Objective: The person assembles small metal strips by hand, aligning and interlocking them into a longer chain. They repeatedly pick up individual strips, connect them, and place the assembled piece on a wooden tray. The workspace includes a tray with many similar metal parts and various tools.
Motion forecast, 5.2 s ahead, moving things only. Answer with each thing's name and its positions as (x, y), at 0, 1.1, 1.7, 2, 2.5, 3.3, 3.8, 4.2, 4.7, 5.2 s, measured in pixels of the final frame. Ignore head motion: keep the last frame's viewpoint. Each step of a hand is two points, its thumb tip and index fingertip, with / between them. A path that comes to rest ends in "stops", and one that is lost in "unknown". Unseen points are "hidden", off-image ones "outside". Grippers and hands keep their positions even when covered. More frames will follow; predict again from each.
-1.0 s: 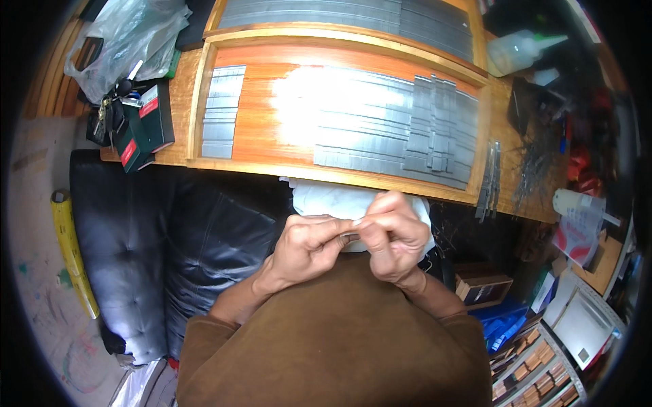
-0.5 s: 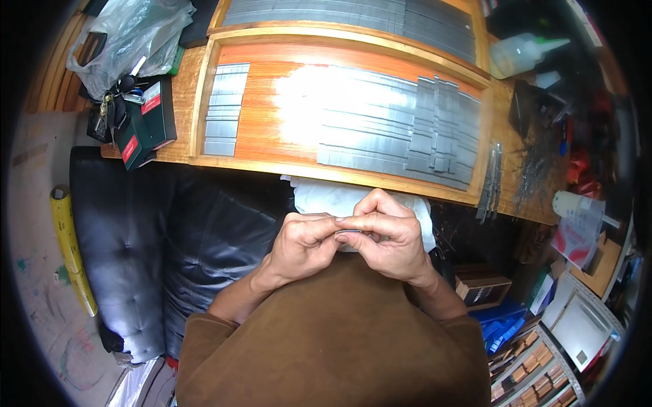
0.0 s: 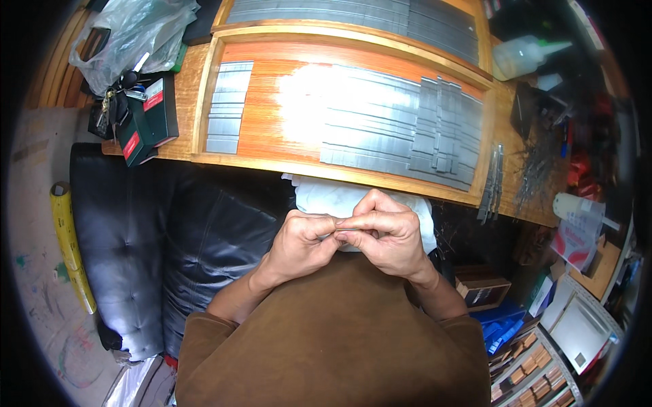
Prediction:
flat bundle of thin metal strips: (350, 230) (369, 201) (403, 159) stops
white cloth: (348, 203) (348, 203) (362, 210) (358, 199) (363, 203) (355, 213) (352, 217) (349, 215) (353, 220) (361, 221)
left hand: (348, 233)/(354, 226) (334, 198)/(348, 183) (353, 225)/(348, 184) (339, 214)/(347, 180) (341, 224)/(344, 207) (339, 207)/(340, 204) (335, 207)/(340, 203) (329, 205)/(334, 197) (332, 207)/(337, 204) (338, 207)/(340, 207)
right hand: (338, 238)/(337, 226) (363, 251)/(357, 242) (379, 248)/(397, 207) (378, 224)/(382, 212) (389, 220)/(385, 227) (391, 220)/(383, 220) (417, 228)/(413, 224) (444, 286)/(441, 293) (399, 282)/(412, 280) (392, 284)/(414, 278)

